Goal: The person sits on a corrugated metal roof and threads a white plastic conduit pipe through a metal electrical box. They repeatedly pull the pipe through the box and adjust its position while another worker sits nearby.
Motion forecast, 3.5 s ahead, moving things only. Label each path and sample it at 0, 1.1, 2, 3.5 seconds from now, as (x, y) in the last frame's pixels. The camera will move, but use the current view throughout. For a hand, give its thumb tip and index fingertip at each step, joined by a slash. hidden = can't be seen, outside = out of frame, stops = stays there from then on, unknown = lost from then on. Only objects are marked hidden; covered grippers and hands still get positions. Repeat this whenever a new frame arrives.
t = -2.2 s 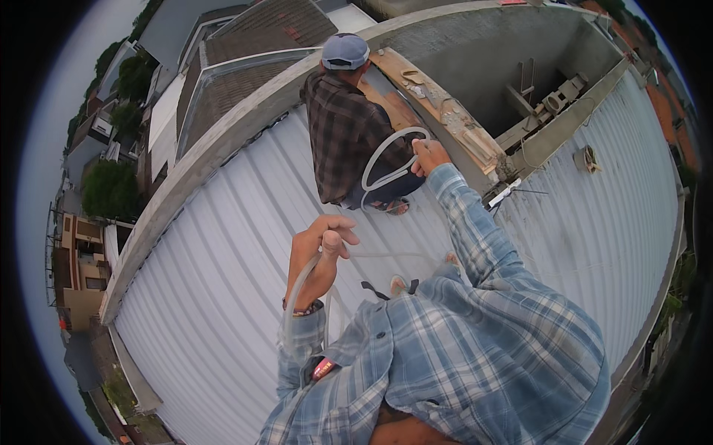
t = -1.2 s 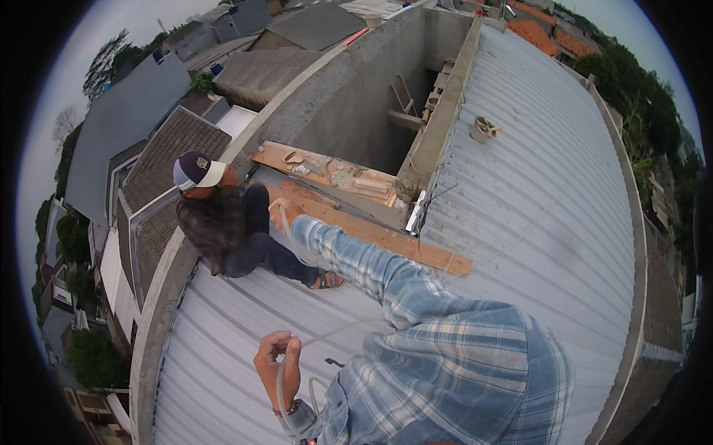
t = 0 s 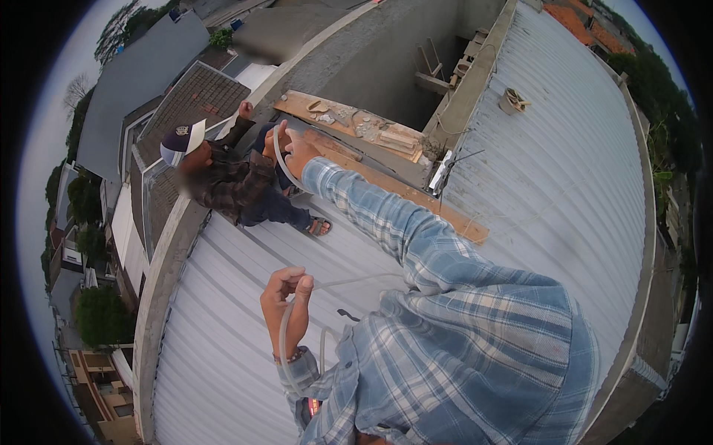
translucent white plastic hose: (287, 311) (368, 254) (566, 152) (538, 172)
left hand: (310, 277)/(300, 270) (379, 104)/(363, 96) (579, 115)/(571, 100) (482, 61)/(495, 65)
right hand: (289, 155)/(289, 136) (447, 181)/(436, 184) (550, 190)/(548, 186) (653, 183)/(662, 189)

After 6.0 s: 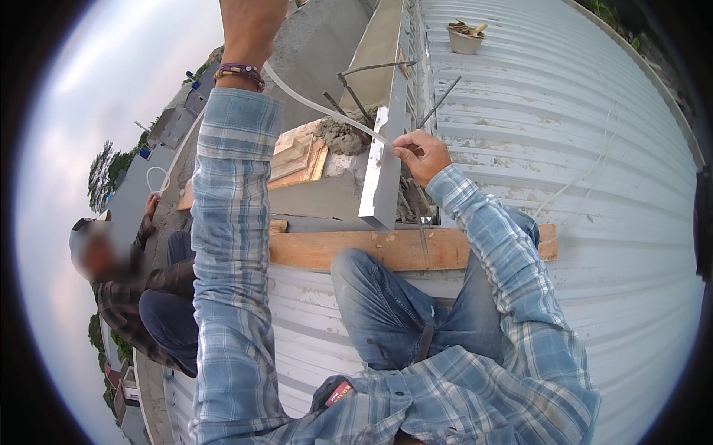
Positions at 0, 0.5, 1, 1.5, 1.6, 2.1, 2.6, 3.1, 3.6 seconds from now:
translucent white plastic hose: (325, 110) (398, 112) (371, 125) (373, 134) (374, 135) (372, 140) (378, 147) (370, 133) (373, 141)
left hand: (255, 2)/outside (392, 125)/(378, 111) (361, 89)/(354, 88) (360, 92)/(355, 92) (367, 104)/(365, 104) (358, 102)/(358, 105) (366, 104)/(365, 109) (324, 70)/(331, 77) (354, 95)/(358, 100)
right hand: (381, 155)/(382, 149) (391, 134)/(394, 127) (390, 149)/(389, 139) (387, 156)/(385, 150) (387, 156)/(385, 152) (386, 162)/(383, 152) (385, 162)/(383, 154) (390, 164)/(389, 157) (382, 159)/(381, 150)

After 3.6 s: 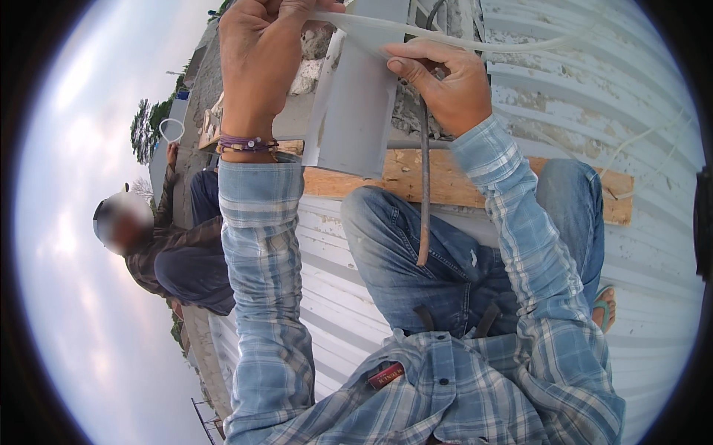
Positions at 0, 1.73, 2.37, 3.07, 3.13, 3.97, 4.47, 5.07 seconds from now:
translucent white plastic hose: (365, 40) (360, 43) (358, 26) (357, 26) (357, 27) (355, 29) (360, 40) (350, 30)
right hand: (392, 65)/(391, 51) (385, 68)/(386, 56) (410, 64)/(410, 55) (415, 65)/(417, 56) (414, 67)/(416, 58) (410, 62)/(411, 56) (388, 61)/(393, 55) (399, 69)/(399, 57)

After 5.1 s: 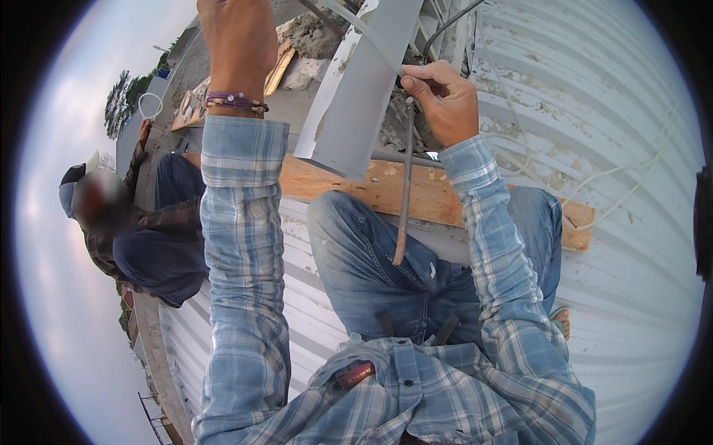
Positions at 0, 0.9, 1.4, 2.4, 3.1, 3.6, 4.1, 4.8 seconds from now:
translucent white plastic hose: (368, 36) (371, 47) (371, 45) (370, 52) stops
left hand: outside outside outside outside outside outside (343, 0)/outside (346, 3)/outside

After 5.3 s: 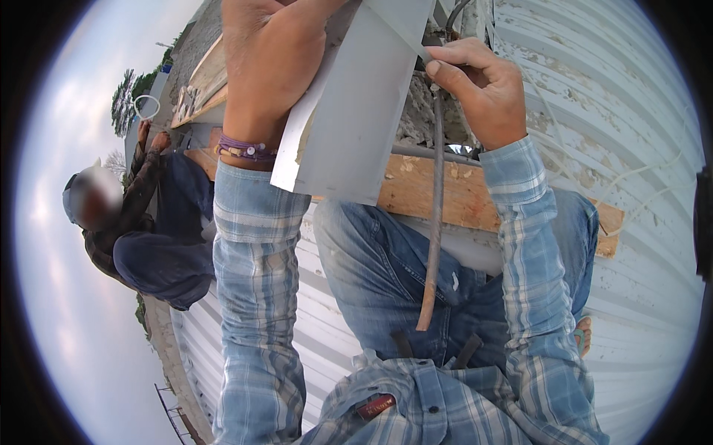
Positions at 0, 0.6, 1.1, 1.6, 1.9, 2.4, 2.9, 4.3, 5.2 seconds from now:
translucent white plastic hose: (396, 28) (376, 28) (373, 29) (373, 31) (368, 32) (368, 31) (368, 32) (369, 33) (395, 13)

